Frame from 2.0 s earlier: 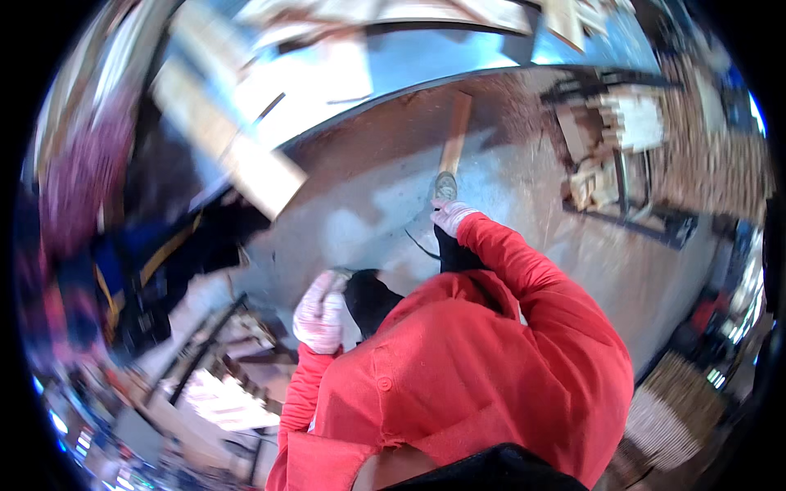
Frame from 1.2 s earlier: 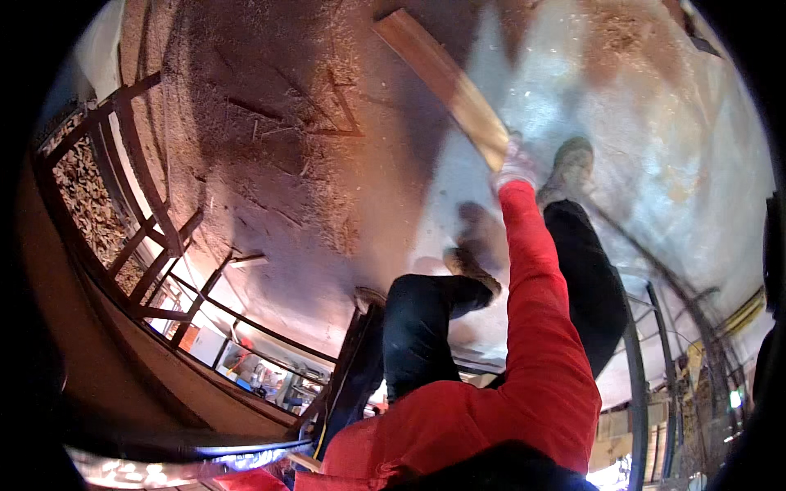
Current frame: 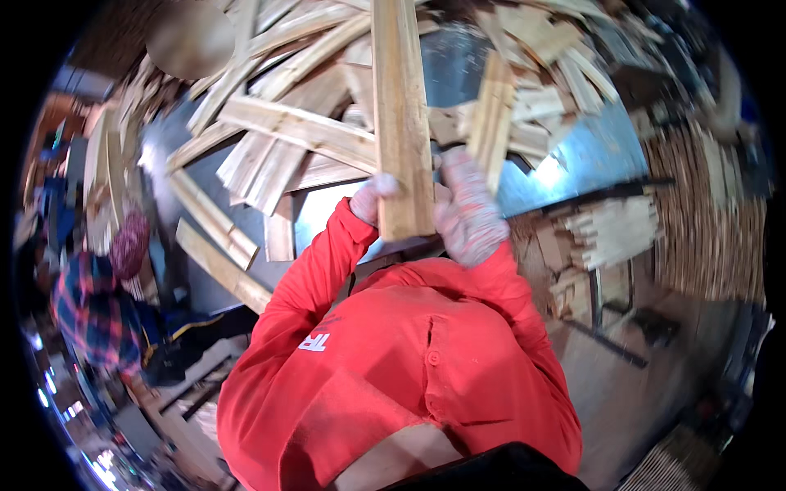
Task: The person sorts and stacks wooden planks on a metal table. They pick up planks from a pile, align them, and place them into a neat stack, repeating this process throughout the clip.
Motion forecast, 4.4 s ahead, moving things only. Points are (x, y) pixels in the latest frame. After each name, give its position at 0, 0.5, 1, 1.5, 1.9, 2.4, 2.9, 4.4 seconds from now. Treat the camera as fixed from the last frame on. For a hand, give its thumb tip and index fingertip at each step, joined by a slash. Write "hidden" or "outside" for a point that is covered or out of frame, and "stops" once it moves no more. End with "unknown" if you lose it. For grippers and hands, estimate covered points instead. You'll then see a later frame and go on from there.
brownish wooden plank: (400, 110) (342, 134) (163, 157) (97, 158) hidden hidden hidden hidden
bunch of pale wooden planks: (491, 117) (437, 141) (331, 75) (331, 91) (318, 101) (265, 160) (261, 189) (225, 198)
left hand: (390, 186)/(439, 173) (365, 235)/(376, 222) (195, 188)/(197, 186) (107, 177)/(107, 190) (150, 109)/(154, 107) (281, 186)/(281, 184) (286, 210)/(293, 207) (263, 224)/(261, 219)
right hand: (442, 195)/(465, 154) (435, 142)/(438, 121) (337, 102)/(347, 85) (335, 136)/(352, 120) (323, 138)/(335, 119) (299, 166)/(307, 114) (254, 158)/(272, 109) (282, 260)/(277, 216)

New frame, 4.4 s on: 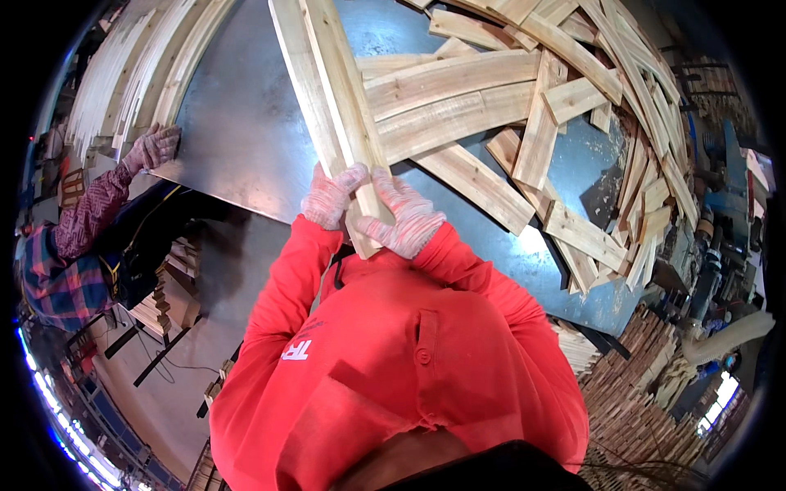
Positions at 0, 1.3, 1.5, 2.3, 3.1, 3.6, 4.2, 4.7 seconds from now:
bunch of pale wooden planks: (332, 98) (247, 97) (256, 95) (233, 100) stops
bunch of pale wooden planks: (448, 101) (448, 101) (448, 101) (448, 105) (400, 133) (415, 138) (415, 153) (382, 157)
left hand: (361, 169)/(353, 154) (244, 134)/(266, 120) (240, 145)/(240, 134) (425, 82)/(401, 57) (375, 151)/(395, 153) (393, 172)/(393, 168) (385, 185)/(386, 175) (386, 187)/(389, 177)
right hand: (361, 228)/(378, 170) (308, 150)/(326, 115) (243, 160)/(270, 130) (474, 109)/(477, 122) (392, 187)/(430, 132) (394, 229)/(441, 169) (416, 225)/(442, 168) (445, 178)/(471, 131)

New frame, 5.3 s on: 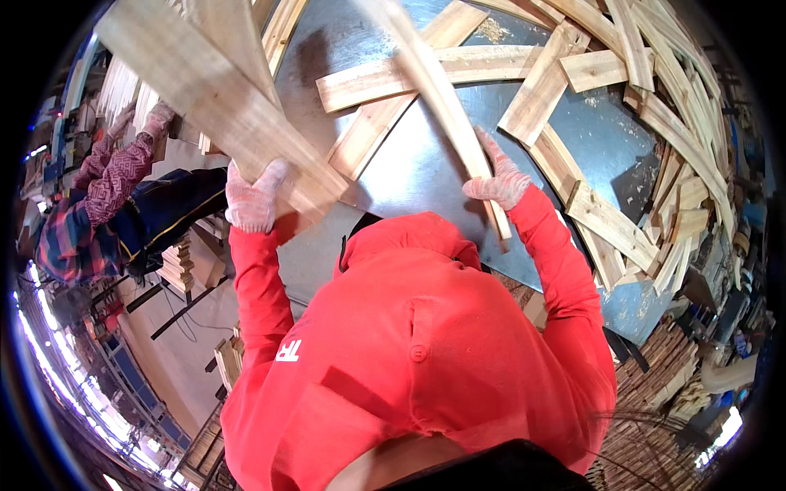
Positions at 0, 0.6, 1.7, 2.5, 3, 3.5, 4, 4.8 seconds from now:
bunch of pale wooden planks: (221, 104) (363, 84) (329, 49) (317, 48) (321, 56) (316, 62) (275, 44) (228, 56)
pale wooden plank: (436, 98) (606, 97) (606, 97) (606, 97) (606, 97) (606, 97) (606, 97) hidden
knotty wooden plank: (448, 66) (432, 67) (356, 46) hidden hidden hidden hidden hidden
light tan wooden plank: (387, 108) (387, 108) (406, 84) (441, 48) (413, 80) (424, 59) (426, 66) (358, 33)
left hand: (282, 161)/(267, 140) (345, 131)/(343, 113) (338, 146)/(292, 114) (307, 142)/(273, 104) (318, 146)/(287, 113) (299, 134)/(307, 139) (277, 141)/(236, 115) (360, 48)/(368, 45)
right hand: (465, 181)/(471, 129) (447, 95)/(435, 44) (395, 120)/(382, 78) (452, 25)/(427, 45) (425, 73)/(452, 63) (315, 124)/(352, 92) (398, 85)/(445, 55) (370, 105)/(412, 52)

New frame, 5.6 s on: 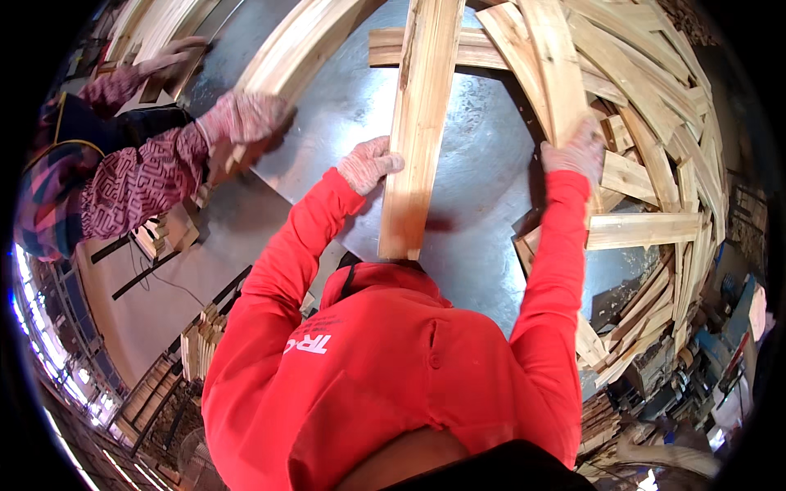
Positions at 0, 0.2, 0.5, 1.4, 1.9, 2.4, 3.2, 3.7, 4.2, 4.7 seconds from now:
light tan wooden plank: (420, 123) (381, 124) (308, 66) (370, 166) stops
bunch of pale wooden planks: (553, 80) (544, 82) (542, 127) (592, 225) (501, 186) (477, 151) (489, 160) (481, 166) (471, 175) (487, 175)
grainy wooden plank: (473, 49) (473, 49) (473, 49) (526, 154) (506, 199) hidden hidden hidden hidden hidden
pale wooden plank: hidden hidden hidden (638, 234) (638, 234) (627, 275) (617, 224) (600, 190) hidden hidden
knotty wooden plank: hidden hidden hidden hidden (557, 313) (557, 313) (557, 313) (557, 313) (535, 304) (490, 219)
left hand: (402, 161)/(409, 146) (366, 141)/(374, 129) (290, 128)/(281, 114) (428, 164)/(434, 158) (450, 212)/(445, 198) (397, 196)/(391, 170) (421, 225)/(393, 169) (423, 219)/(400, 166) (424, 220)/(405, 156) (437, 246)/(409, 182)
right hand: (543, 142)/(591, 116) (549, 163)/(597, 129) (525, 213)/(578, 190) (584, 243)/(555, 208) (469, 209)/(496, 192) (625, 230)/(650, 269) (468, 193)/(485, 182) (571, 227)/(586, 210) (510, 301)/(542, 268) (512, 151)/(517, 159)

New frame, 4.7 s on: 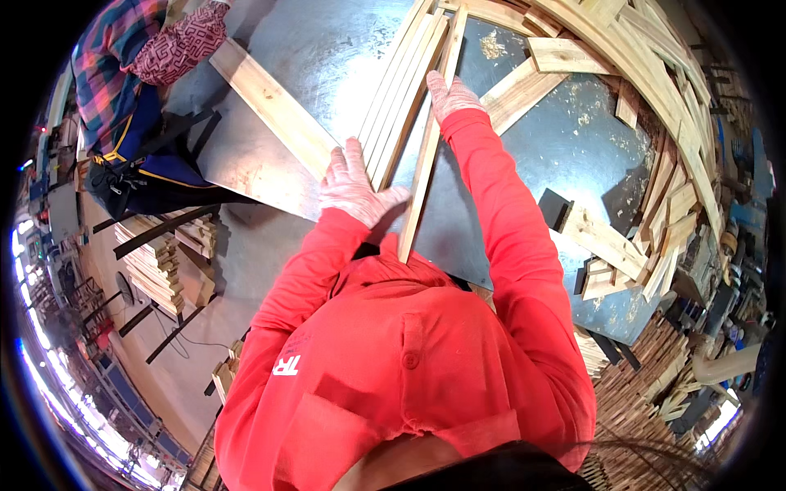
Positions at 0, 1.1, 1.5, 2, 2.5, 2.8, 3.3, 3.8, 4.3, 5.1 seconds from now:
light tan wooden plank: (276, 108) (276, 108) (270, 100) (309, 87) hidden hidden hidden hidden hidden hidden
bunch of pale wooden planks: (403, 92) (378, 126) (403, 91) (337, 94) (302, 80) (242, 101) (254, 117) stops
bunch of light wooden planks: hidden hidden hidden (486, 42) (483, 20) (492, 96) (459, 107) (437, 107) (434, 115) (405, 94)
pale wooden plank: hidden hidden hidden (598, 51) (598, 51) (598, 51) (588, 72) (477, 86) (489, 102) (457, 80)
yellowish wooden plank: hidden hidden hidden hidden hidden hidden hidden (625, 70) (625, 70) (506, 106)
left hand: (398, 187)/(347, 137) (343, 157)/(366, 144) (334, 133)/(293, 129) (319, 184)/(300, 155) (296, 175)/(251, 146) (235, 195)/(200, 169) (438, 153)/(440, 152) (437, 149)/(431, 146) (423, 147)/(427, 145) (409, 136)/(395, 133)
right hand: (433, 73)/(452, 84) (387, 125)/(386, 116) (381, 159)/(429, 104) (333, 165)/(366, 107) (487, 91)/(526, 62) (503, 115)/(476, 105) (545, 108)/(577, 110) (520, 63)/(549, 41) (518, 122)/(557, 103) (511, 180)/(510, 150)

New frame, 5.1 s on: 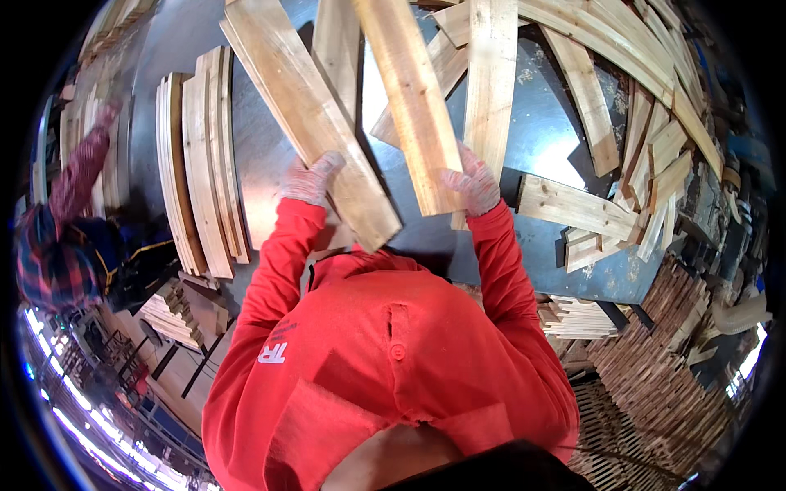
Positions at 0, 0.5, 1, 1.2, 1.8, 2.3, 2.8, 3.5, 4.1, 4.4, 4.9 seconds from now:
bunch of light wooden planks: (313, 117) (320, 107) (293, 100) (270, 120) (235, 149) (245, 147) (254, 151) (239, 156) (245, 162) (271, 137) (209, 166)
yellowish wooden plank: (411, 98) (369, 112) (320, 124) stops
pale wooden plank: (489, 92) (437, 74) hidden hidden hidden hidden hidden hidden hidden hidden hidden
pale wooden planks: hidden hidden outside outside (332, 103) (301, 135) (271, 137) (321, 104) hidden hidden hidden
left hand: (332, 155)/(323, 152) (365, 158)/(318, 138) (330, 164)/(284, 149) (364, 182)/(307, 154) (274, 198)/(233, 183) (289, 183)/(240, 182) (302, 198)/(240, 181) (272, 200)/(233, 188) (258, 213)/(281, 196) (254, 217)/(215, 211) (186, 225)/(175, 219)
right hand: (441, 174)/(439, 139) (427, 159)/(459, 112) (484, 5)/outside (430, 36)/outside (392, 183)/(397, 122) (294, 173)/(308, 152) (280, 177)/(295, 152) (325, 150)/(343, 147) (270, 170)/(282, 152) (278, 162)/(311, 112) (221, 212)/(245, 159)

